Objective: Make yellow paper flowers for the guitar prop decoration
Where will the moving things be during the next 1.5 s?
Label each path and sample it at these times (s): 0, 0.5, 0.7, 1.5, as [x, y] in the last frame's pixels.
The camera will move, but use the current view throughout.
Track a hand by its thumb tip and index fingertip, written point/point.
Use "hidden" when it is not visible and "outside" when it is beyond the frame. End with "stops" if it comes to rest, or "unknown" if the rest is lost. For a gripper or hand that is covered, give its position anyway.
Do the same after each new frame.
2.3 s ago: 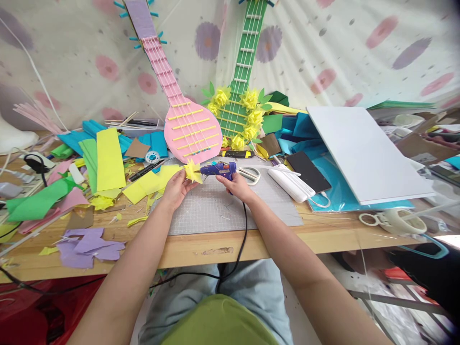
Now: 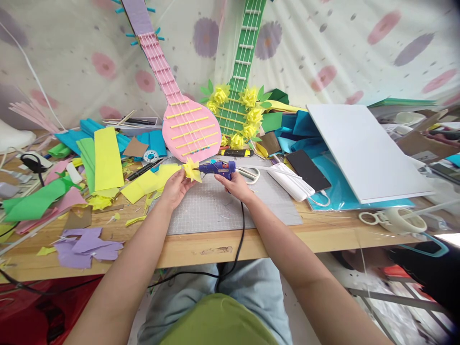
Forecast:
blue hot glue gun: [219, 168] [219, 169] [220, 168] [243, 157]
right hand: [215, 175]/[217, 179] [215, 176]/[218, 181] [216, 176]/[219, 181] [237, 161]/[237, 168]

